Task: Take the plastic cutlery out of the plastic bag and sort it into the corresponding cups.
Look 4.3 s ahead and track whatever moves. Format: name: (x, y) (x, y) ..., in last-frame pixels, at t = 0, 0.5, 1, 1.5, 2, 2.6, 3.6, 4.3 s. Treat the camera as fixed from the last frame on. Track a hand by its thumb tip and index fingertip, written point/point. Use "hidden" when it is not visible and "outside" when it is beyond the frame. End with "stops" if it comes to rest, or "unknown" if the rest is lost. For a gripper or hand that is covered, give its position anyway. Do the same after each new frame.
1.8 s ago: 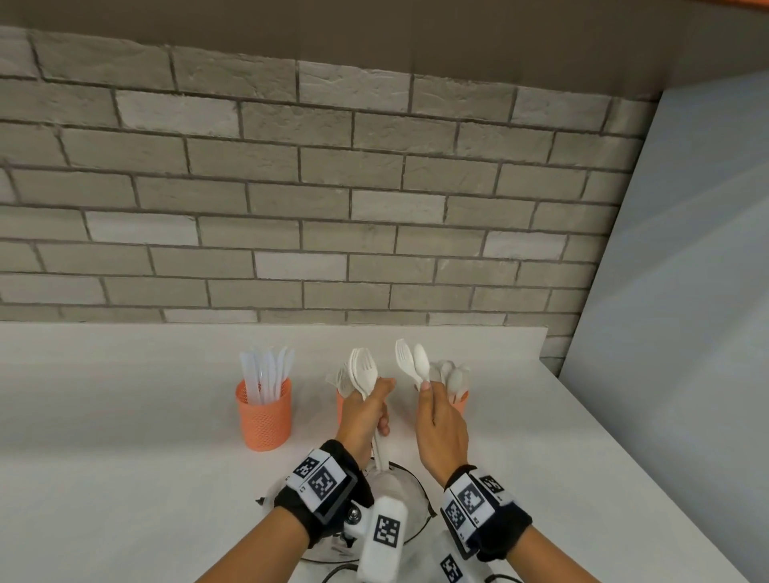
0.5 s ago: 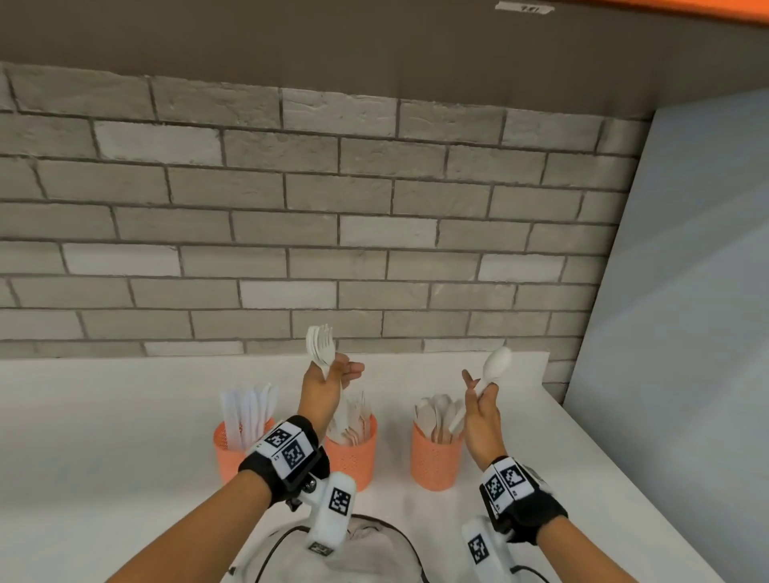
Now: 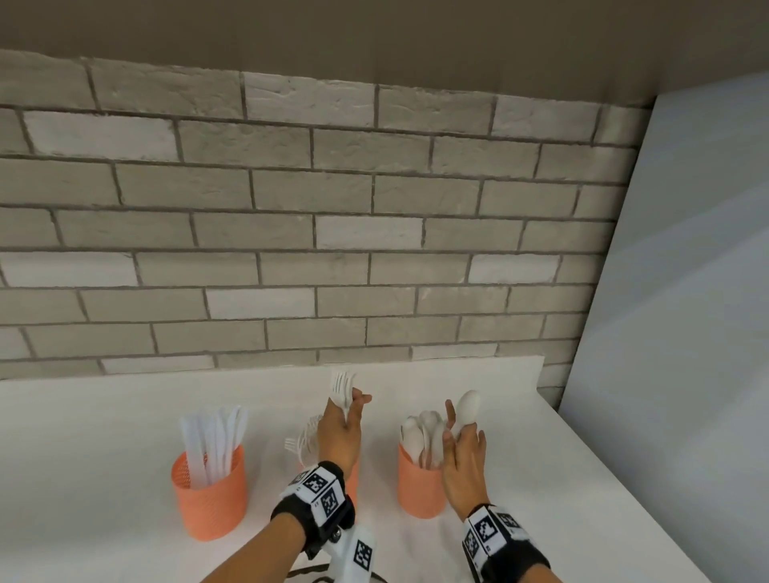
bunch of white plastic forks: (341, 405) (347, 436) hidden hidden hidden hidden hidden hidden
small bunch of white plastic spoons: (463, 423) (446, 445) hidden hidden hidden hidden hidden hidden
left hand: (357, 396)/(364, 395) (353, 432)/(360, 406) (361, 425)/(337, 395) (370, 433)/(339, 407) (332, 394)/(334, 383) outside outside/(265, 548) outside/(265, 565)
right hand: (447, 428)/(445, 401) (435, 443)/(455, 410) (441, 427)/(448, 394) (416, 434)/(418, 410) (351, 466)/(350, 474) outside outside/(309, 581) outside

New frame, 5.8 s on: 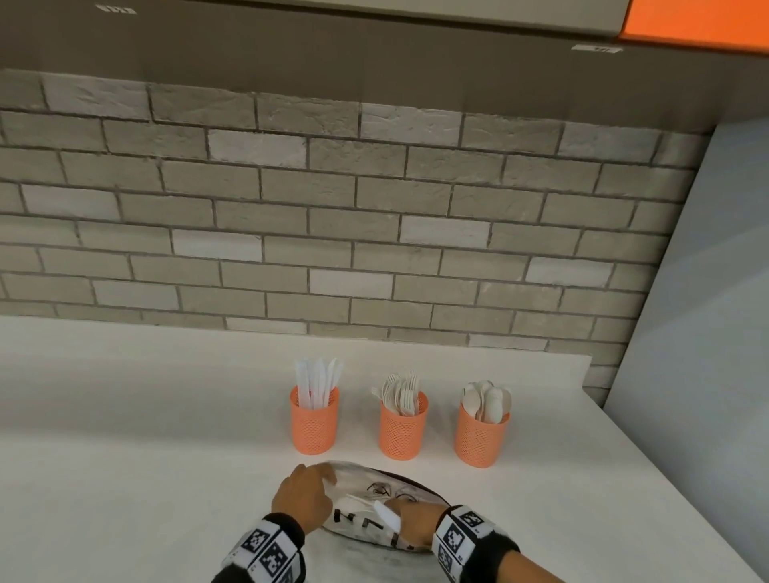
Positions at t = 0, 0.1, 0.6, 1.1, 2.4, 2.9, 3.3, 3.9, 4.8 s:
clear plastic bag with black print: (375, 507) (375, 508) (381, 513) (384, 504) (412, 514) stops
bundle of mixed white plastic cutlery: (369, 510) (369, 509) (379, 509) (375, 503) (435, 380) (434, 371) (435, 376) (414, 389) (439, 397)
left hand: (318, 493)/(339, 476) (319, 491)/(340, 477) (317, 513)/(337, 494) (328, 493)/(341, 479) (386, 426)/(416, 448) (428, 440)/(441, 438) (419, 406)/(439, 405) (414, 423)/(412, 439) (437, 369)/(432, 360)
right hand: (380, 508)/(385, 502) (375, 501)/(382, 502) (389, 520)/(399, 495) (382, 520)/(389, 500) (412, 368)/(417, 375) (410, 368)/(418, 365) (401, 380)/(415, 377) (378, 410)/(381, 396) (420, 403)/(432, 399)

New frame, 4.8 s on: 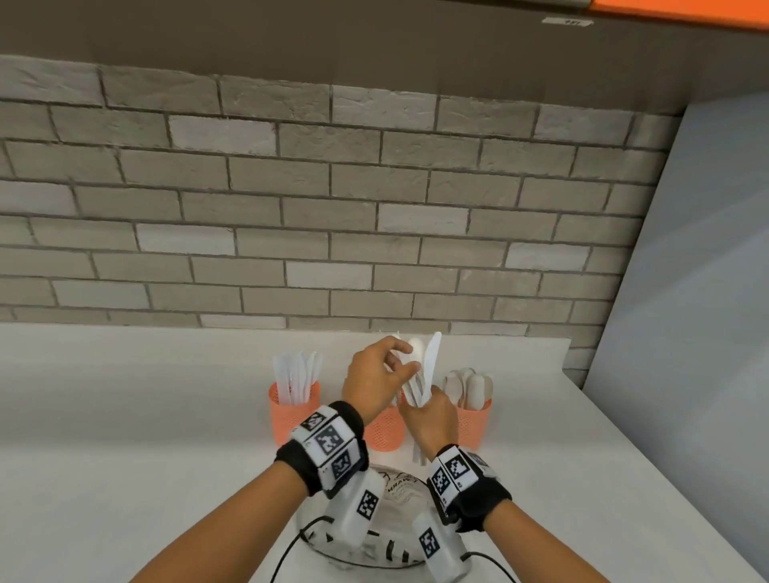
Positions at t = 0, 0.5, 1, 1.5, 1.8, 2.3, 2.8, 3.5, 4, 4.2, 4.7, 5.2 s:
bundle of mixed white plastic cutlery: (419, 387) (425, 407) (418, 402) (416, 403) (422, 409) (429, 389) (428, 397) (428, 411) (429, 405) (429, 405) (422, 403) (430, 404)
bunch of white plastic knives: hidden (423, 329) (375, 364) (370, 368) (348, 355) (367, 397) (387, 396) (368, 393) (382, 369) (382, 369) (372, 367) (373, 351)
left hand: (416, 359)/(411, 350) (414, 285)/(413, 295) (409, 352)/(396, 359) (394, 353)/(393, 367) (321, 325)/(337, 339) (396, 369)/(396, 381) (414, 372)/(412, 383) (348, 351)/(372, 362) (406, 358)/(405, 369) (406, 359)/(403, 368) (391, 353)/(388, 358) (375, 339)/(374, 342)
right hand: (400, 393)/(413, 389) (404, 412)/(412, 406) (398, 423)/(395, 419) (384, 416)/(390, 415) (398, 416)/(406, 419) (430, 396)/(440, 383) (426, 413)/(434, 399) (404, 416)/(399, 420) (416, 414)/(416, 410) (419, 413)/(419, 406) (414, 409)/(419, 405) (412, 413)/(412, 418)

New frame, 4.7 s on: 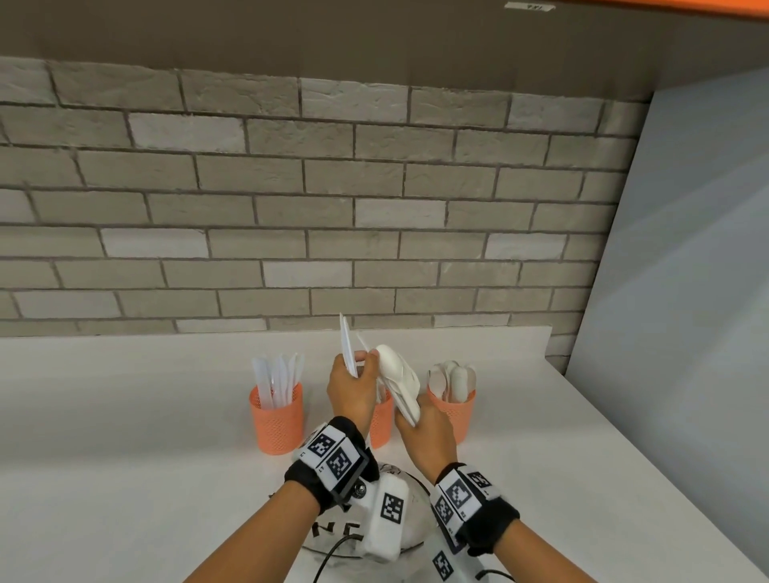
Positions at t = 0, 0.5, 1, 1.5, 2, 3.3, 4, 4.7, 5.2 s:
bundle of mixed white plastic cutlery: (405, 399) (413, 400) (415, 393) (420, 379) (406, 381) (377, 391) (395, 402) (405, 400) (402, 402)
bunch of white plastic knives: (352, 365) (352, 349) (322, 347) (257, 334) (286, 378) hidden hidden hidden hidden
few white plastic forks: hidden hidden hidden hidden hidden hidden hidden (378, 395) (375, 376)
left hand: (370, 351)/(368, 356) (354, 337)/(353, 340) (324, 319)/(339, 334) (267, 316)/(276, 341) (283, 358)/(287, 353) (381, 367)/(365, 358) (391, 364)/(373, 364) (364, 353)/(367, 363) (403, 372)/(394, 375)
right hand: (397, 406)/(402, 401) (395, 409)/(394, 415) (394, 384)/(393, 393) (399, 371)/(396, 383) (390, 370)/(374, 381) (363, 413)/(359, 412) (380, 389)/(368, 406) (391, 388)/(376, 405) (389, 391)/(378, 406)

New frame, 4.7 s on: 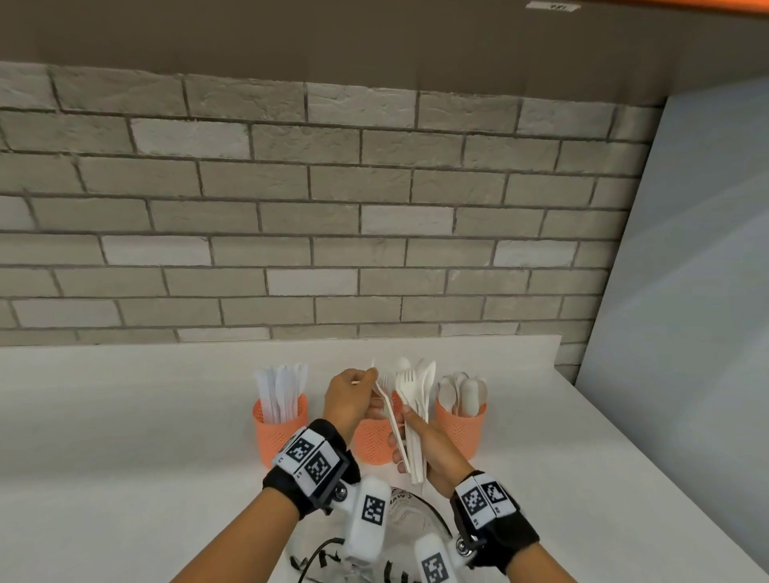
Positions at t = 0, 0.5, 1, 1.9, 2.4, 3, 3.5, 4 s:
bundle of mixed white plastic cutlery: (416, 417) (413, 418) (412, 411) (420, 416) (422, 411) (474, 399) (495, 382) (493, 385)
few white plastic forks: (387, 411) (384, 391) (380, 364) (384, 398) (380, 398) (350, 376) (383, 322) (389, 366)
left hand: (373, 366)/(375, 377) (414, 387)/(404, 390) (375, 345)/(373, 345) (412, 388)/(402, 398) (388, 377)/(395, 390) (370, 366)/(372, 382) (401, 308)/(399, 329) (405, 357)/(406, 352)
right hand: (401, 404)/(385, 422) (399, 407)/(387, 423) (398, 414)/(391, 428) (403, 408)/(394, 426) (415, 402)/(402, 413) (450, 405)/(460, 413) (478, 388)/(483, 410) (475, 390)/(481, 409)

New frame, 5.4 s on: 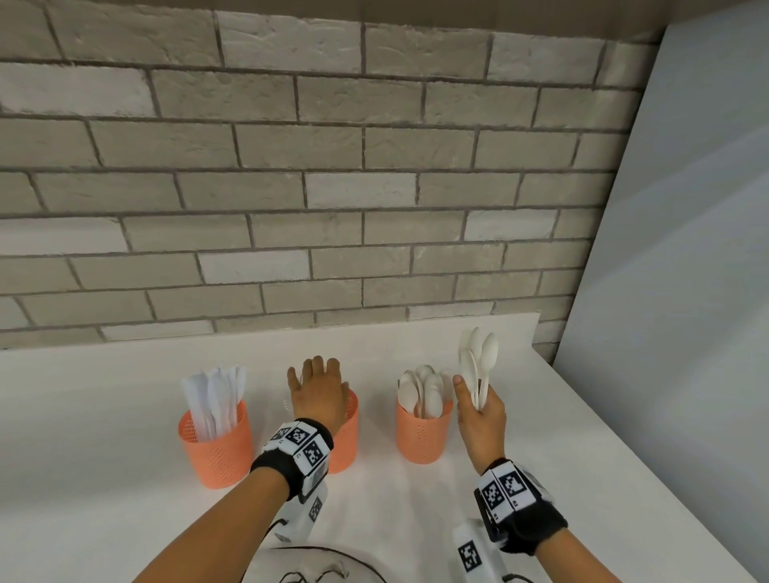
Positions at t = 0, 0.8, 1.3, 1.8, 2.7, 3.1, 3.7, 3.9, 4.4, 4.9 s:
bundle of mixed white plastic cutlery: (477, 380) (490, 357) hidden hidden hidden hidden hidden hidden hidden hidden
left hand: (341, 377)/(333, 359) (351, 346)/(330, 323) unknown
right hand: (457, 376)/(455, 390) (473, 343)/(459, 360) unknown

